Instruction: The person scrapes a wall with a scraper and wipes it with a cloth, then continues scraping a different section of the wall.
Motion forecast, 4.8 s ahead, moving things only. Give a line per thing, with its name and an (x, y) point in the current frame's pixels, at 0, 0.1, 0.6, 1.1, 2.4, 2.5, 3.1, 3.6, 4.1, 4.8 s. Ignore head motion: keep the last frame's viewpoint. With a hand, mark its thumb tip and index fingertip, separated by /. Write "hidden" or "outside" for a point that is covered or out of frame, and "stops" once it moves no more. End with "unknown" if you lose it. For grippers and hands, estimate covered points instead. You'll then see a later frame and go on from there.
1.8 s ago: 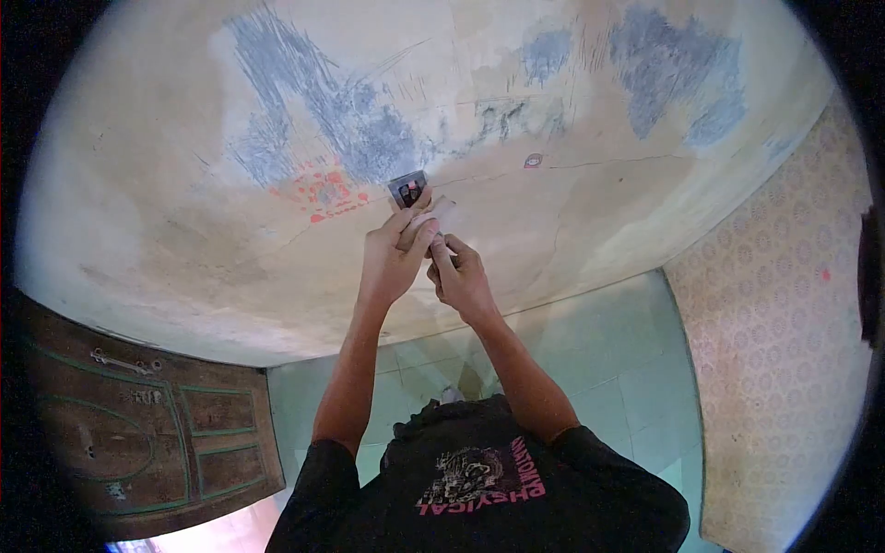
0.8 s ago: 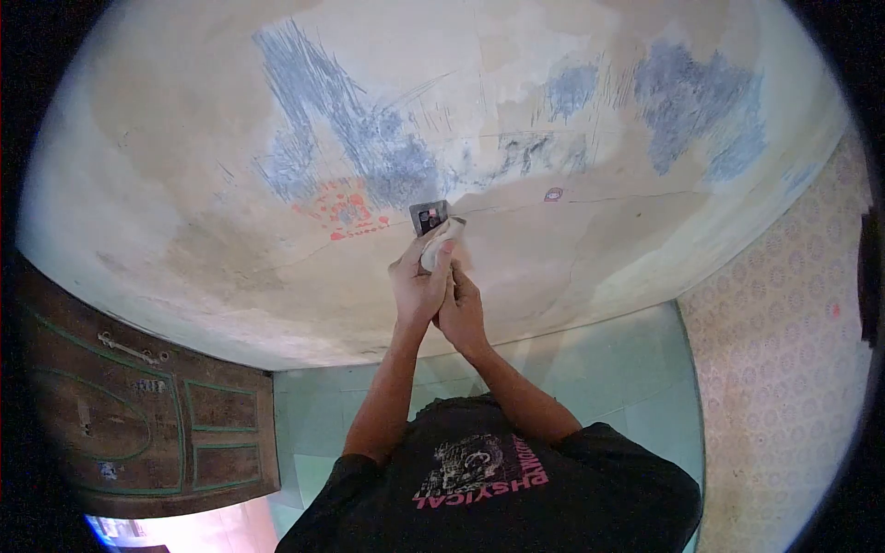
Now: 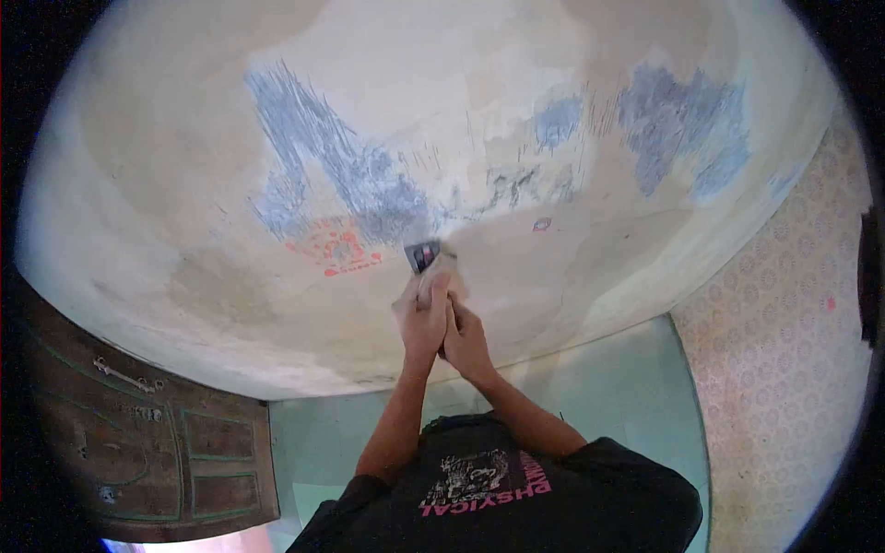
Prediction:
metal scraper with green and black handle: (429, 271) (426, 260) (426, 267) (427, 267) (426, 249) (426, 254) (427, 259) (435, 266) stops
white cloth: (437, 275) (436, 268) (435, 273) (436, 271) (435, 252) (436, 257) (438, 264) (446, 271) stops
left hand: (441, 276)/(436, 266) (440, 275)/(436, 267) (441, 272)/(439, 267) (441, 269)/(440, 267) (440, 254)/(436, 248) (441, 254)/(437, 249) (445, 263)/(439, 257) (452, 270)/(447, 263) stops
right hand: (443, 302)/(432, 309) (444, 299)/(431, 305) (445, 298)/(436, 322) (448, 296)/(437, 322) (447, 284)/(436, 308) (450, 285)/(437, 310) (452, 291)/(441, 313) (455, 298)/(445, 326) (458, 302)/(447, 331) (455, 303)/(446, 324)

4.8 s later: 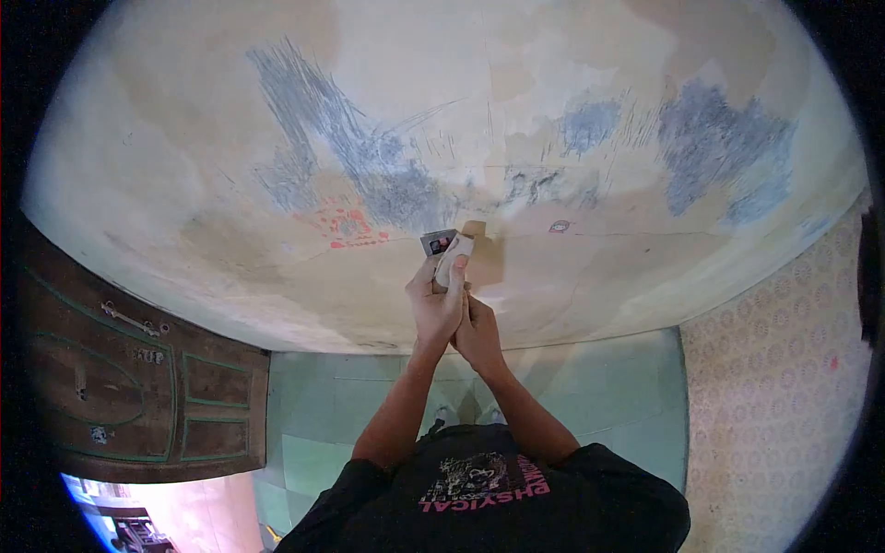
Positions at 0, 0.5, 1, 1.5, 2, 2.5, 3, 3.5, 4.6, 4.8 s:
metal scraper with green and black handle: (442, 256) (439, 258) (442, 257) (447, 260) (447, 255) (443, 251) (444, 254) (449, 242) (456, 236) (459, 248)
white cloth: (454, 257) (449, 262) (456, 261) (457, 267) (455, 269) (456, 260) (460, 263) (463, 250) (469, 242) (473, 251)
right hand: (458, 292)/(447, 310) (458, 292)/(449, 318) (457, 293)/(447, 320) (456, 298)/(448, 305) (461, 295)/(455, 294) (460, 286)/(450, 307) (462, 287)/(447, 313) (464, 283)/(453, 310) (473, 278)/(460, 305) (476, 285)/(464, 313)

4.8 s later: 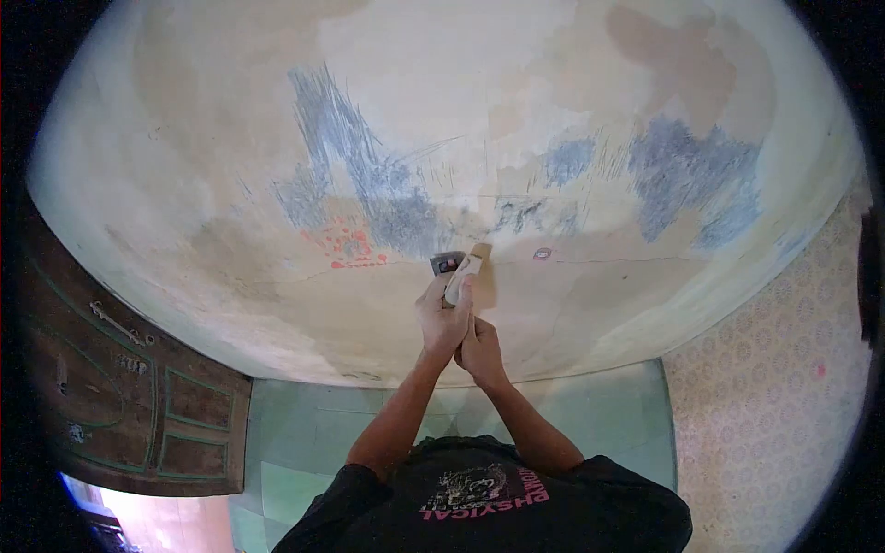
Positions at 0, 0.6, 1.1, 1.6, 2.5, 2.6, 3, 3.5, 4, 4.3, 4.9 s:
metal scraper with green and black handle: (451, 272) (452, 271) (459, 274) (476, 262) (471, 280) (468, 279) (468, 280) (466, 275) (473, 276) (465, 277) (459, 396)
white cloth: (463, 275) (468, 275) (469, 281) (473, 279) (465, 291) (463, 286) (463, 287) (464, 280) (468, 279) (457, 276) (353, 335)
left hand: (466, 281)/(460, 274) (472, 277)/(465, 271) (475, 284)/(472, 282) (476, 278)/(473, 262) (469, 291)/(472, 295) (466, 286)/(471, 291) (468, 288)/(470, 291) (469, 278)/(475, 281) (472, 278)/(480, 279) (461, 273)/(466, 273) (360, 336)/(358, 333)
right hand: (466, 307)/(454, 334) (469, 307)/(457, 334) (468, 317)/(454, 327) (475, 304)/(472, 295) (476, 319)/(481, 304) (472, 318)/(479, 305) (473, 320)/(477, 306) (482, 313)/(488, 302) (483, 309)/(490, 297) (476, 307)/(484, 293) (465, 410)/(465, 417)

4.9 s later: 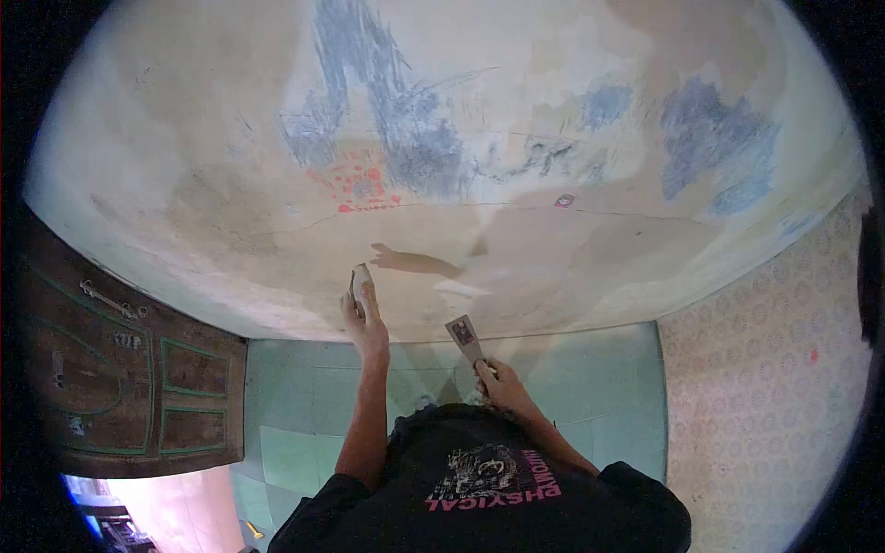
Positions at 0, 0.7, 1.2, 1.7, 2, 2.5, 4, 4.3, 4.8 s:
metal scraper with green and black handle: (470, 350) (412, 238) (412, 231) (363, 189) (447, 254) (536, 373) (556, 177) (550, 175) (556, 167)
white cloth: (359, 286) (399, 286) (400, 266) (356, 233) (418, 304) (510, 369) (576, 187) (576, 190) (580, 172)
left hand: (367, 287)/(365, 283) (400, 294)/(404, 272) (404, 268)/(406, 248) (357, 238)/(360, 225) (421, 307)/(424, 301) (512, 368)/(512, 353) (568, 184)/(571, 176) (568, 183)/(567, 178) (581, 172)/(577, 164)
right hand: (477, 364)/(476, 372) (418, 275)/(436, 232) (405, 267)/(410, 246) (368, 235)/(375, 230) (444, 280)/(450, 248) (528, 395)/(550, 358) (572, 235)/(577, 200) (571, 231)/(561, 207) (579, 230)/(563, 194)

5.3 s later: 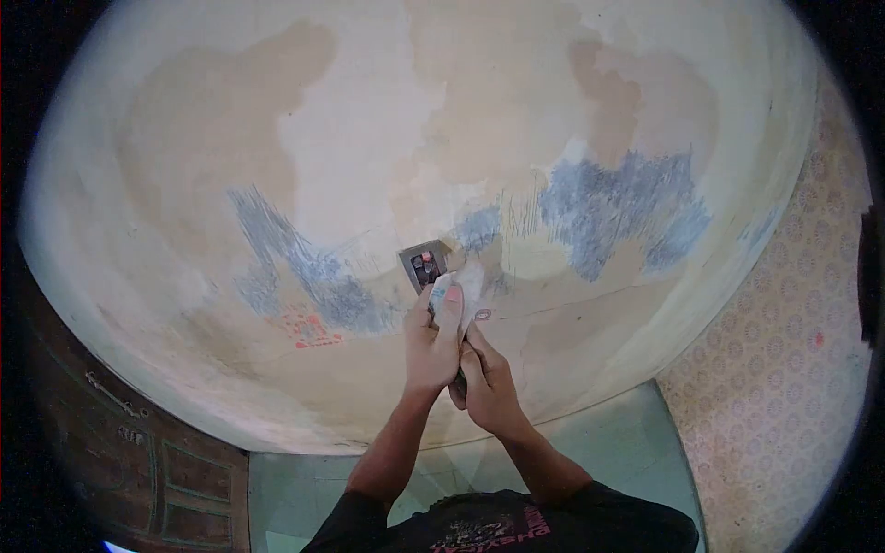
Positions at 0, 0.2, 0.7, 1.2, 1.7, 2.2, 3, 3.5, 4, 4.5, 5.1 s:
white cloth: (460, 292) (464, 289) (462, 300) (460, 297) (459, 288) (454, 280) (459, 292) (463, 291) (459, 289) (454, 271) (452, 285)
left hand: (458, 292)/(465, 286) (457, 292)/(464, 287) (457, 301)/(463, 294) (456, 297)/(461, 293) (455, 291)/(459, 287) (451, 287)/(452, 284) (456, 287)/(467, 293) (456, 283)/(464, 279) (453, 283)/(462, 286) stops
right hand: (466, 347)/(453, 315) (467, 343)/(458, 311) (468, 350)/(456, 320) (465, 350)/(450, 320) (460, 341)/(438, 340) (456, 340)/(440, 319) (457, 346)/(440, 323) (461, 341)/(443, 325) (460, 339)/(442, 322) (452, 334)/(432, 319) (446, 342)/(433, 317)

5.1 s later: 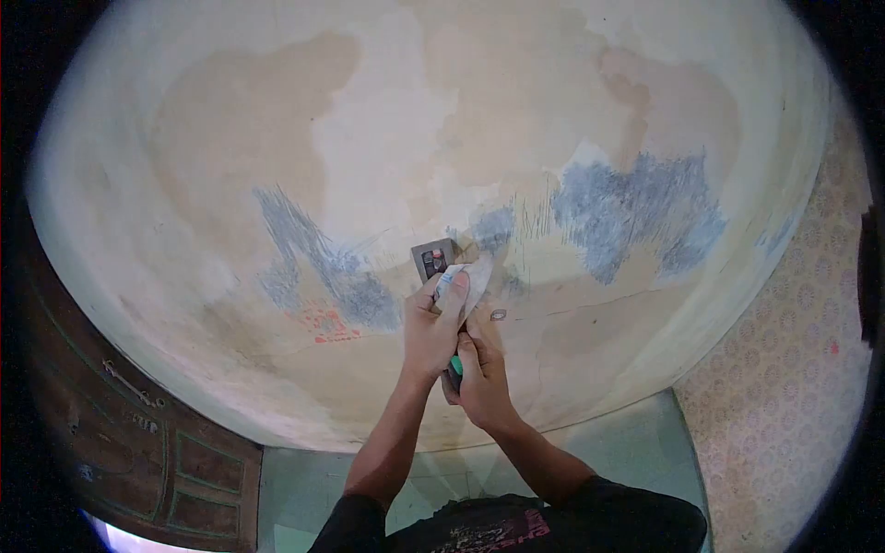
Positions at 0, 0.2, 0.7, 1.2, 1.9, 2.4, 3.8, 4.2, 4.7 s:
metal scraper with green and black handle: (442, 292) (442, 295) (443, 281) (439, 292) (442, 281) (445, 284) (456, 283) stops
white cloth: (466, 283) (466, 280) (467, 266) (463, 280) (468, 263) (471, 266) (481, 268) stops
left hand: (464, 277)/(473, 280) (463, 280)/(473, 288) (464, 270)/(469, 275) (459, 269)/(467, 273) (464, 258)/(472, 263) (469, 254)/(477, 257) (481, 253)/(485, 260) stops
right hand: (459, 339)/(448, 315) (460, 340)/(449, 316) (464, 330)/(456, 305) (457, 335)/(439, 315) (456, 328)/(448, 296) (458, 324)/(450, 293) (472, 321)/(469, 289) (474, 320)/(469, 289) (478, 324)/(471, 295)

